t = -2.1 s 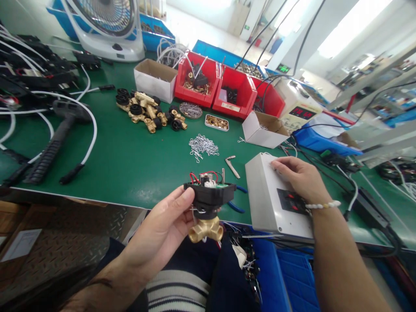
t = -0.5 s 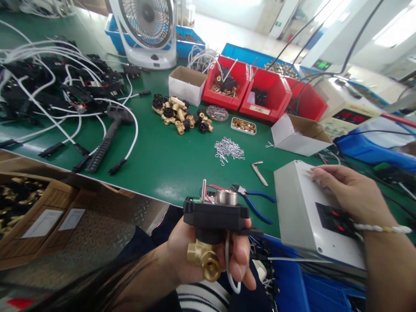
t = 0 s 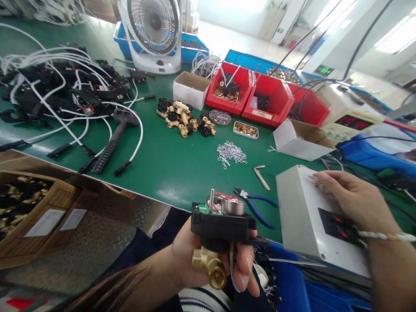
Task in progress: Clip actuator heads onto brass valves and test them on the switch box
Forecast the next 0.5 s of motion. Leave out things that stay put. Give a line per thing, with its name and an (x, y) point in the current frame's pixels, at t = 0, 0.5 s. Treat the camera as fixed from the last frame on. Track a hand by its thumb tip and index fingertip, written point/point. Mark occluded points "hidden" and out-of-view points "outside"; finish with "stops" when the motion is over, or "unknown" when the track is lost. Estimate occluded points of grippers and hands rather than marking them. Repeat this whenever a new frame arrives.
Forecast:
left hand: (221, 208)/(252, 242) (227, 207)/(261, 236)

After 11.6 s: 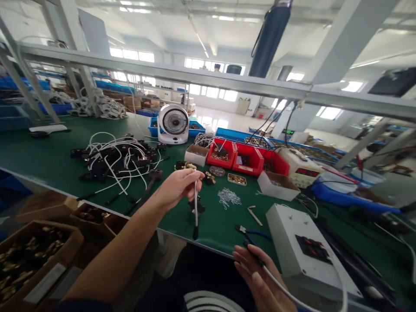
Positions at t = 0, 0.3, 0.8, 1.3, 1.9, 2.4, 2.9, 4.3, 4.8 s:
black actuator head with white cable: (196, 206) (200, 210) (205, 217) (205, 219) (205, 220) (202, 219) (192, 212) (248, 273) (244, 285)
white test lead with black connector: hidden (316, 310) outside (338, 311) (337, 308) (331, 300) (301, 290) stops
left hand: (206, 172)/(205, 179) (227, 208)/(220, 213) (250, 286)/(248, 277) (243, 281)/(246, 274) (244, 287)/(247, 283) (245, 285)/(244, 283) (194, 209)/(187, 206) (228, 286)/(231, 256) (219, 272)/(223, 272)

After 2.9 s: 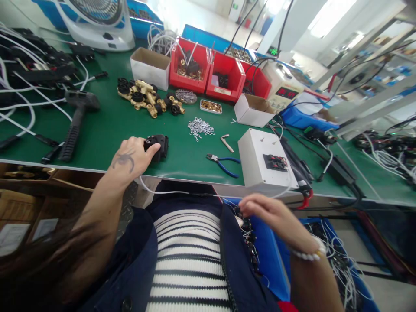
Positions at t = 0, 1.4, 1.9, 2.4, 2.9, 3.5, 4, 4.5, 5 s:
black actuator head with white cable: (157, 147) (210, 189) (203, 202) (204, 204) (204, 205) (204, 206) (203, 205) (198, 207) (186, 206)
left hand: (158, 143)/(150, 141) (196, 209)/(199, 182) (184, 201)/(189, 201) (186, 208)/(188, 205) (187, 210)/(187, 208) (186, 211)/(187, 208) (188, 211)/(188, 209) (178, 212)/(184, 210) (176, 207)/(181, 211)
right hand: (245, 201)/(241, 205) (215, 210)/(228, 176) (211, 236)/(226, 182) (219, 245)/(223, 185) (218, 245)/(222, 183) (218, 245)/(222, 184) (220, 246)/(223, 184) (212, 246)/(220, 185) (197, 245)/(214, 188)

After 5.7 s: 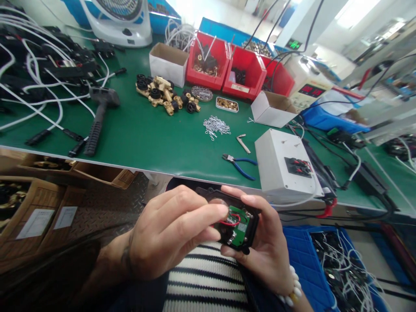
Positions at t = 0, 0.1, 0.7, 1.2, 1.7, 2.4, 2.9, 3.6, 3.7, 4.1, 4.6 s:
black actuator head with white cable: (233, 223) (232, 223) (213, 157) (215, 160) stops
brass valve with round black collar: hidden hidden hidden hidden hidden (156, 96) (225, 192) (232, 209) (230, 212) (225, 216) (218, 222)
brass three-way valve with dark top: hidden hidden hidden hidden hidden (173, 117) (187, 119) stops
left hand: (214, 228)/(222, 214) (216, 227)/(226, 208) (187, 104)/(181, 95) (173, 92)/(171, 88) (175, 105)/(171, 98) (169, 109)/(167, 100) (222, 197)/(237, 173) (221, 220)/(232, 190) (214, 203)/(223, 188) (214, 199)/(220, 195) (207, 195)/(208, 208)
right hand: (221, 251)/(245, 198) (219, 251)/(242, 199) (209, 161)/(216, 152) (210, 177)/(217, 160) (215, 188)/(214, 179) (221, 193)/(217, 189) (250, 184)/(216, 212) (251, 211)/(220, 220) (251, 215)/(218, 218) (242, 221)/(213, 221) (237, 229)/(207, 226)

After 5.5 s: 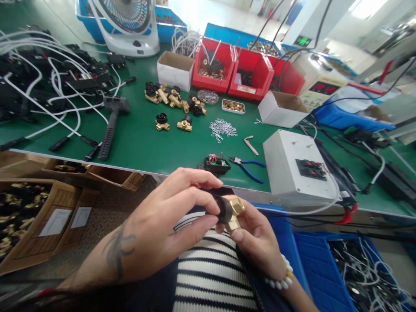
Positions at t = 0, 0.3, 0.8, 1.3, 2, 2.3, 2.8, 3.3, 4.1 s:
left hand: (210, 214)/(215, 215) (208, 213)/(214, 219) (207, 215)/(211, 228) (185, 198)/(183, 213) (214, 219)/(220, 204) (216, 222)/(232, 196) (216, 222)/(237, 200) (226, 175)/(219, 154) (215, 148)/(220, 148)
right hand: (231, 231)/(223, 200) (228, 234)/(224, 203) (223, 239)/(221, 205) (223, 228)/(228, 199) (222, 230)/(227, 199) (223, 232)/(227, 199) (220, 225)/(225, 199) (228, 225)/(233, 199) (239, 223)/(230, 197)

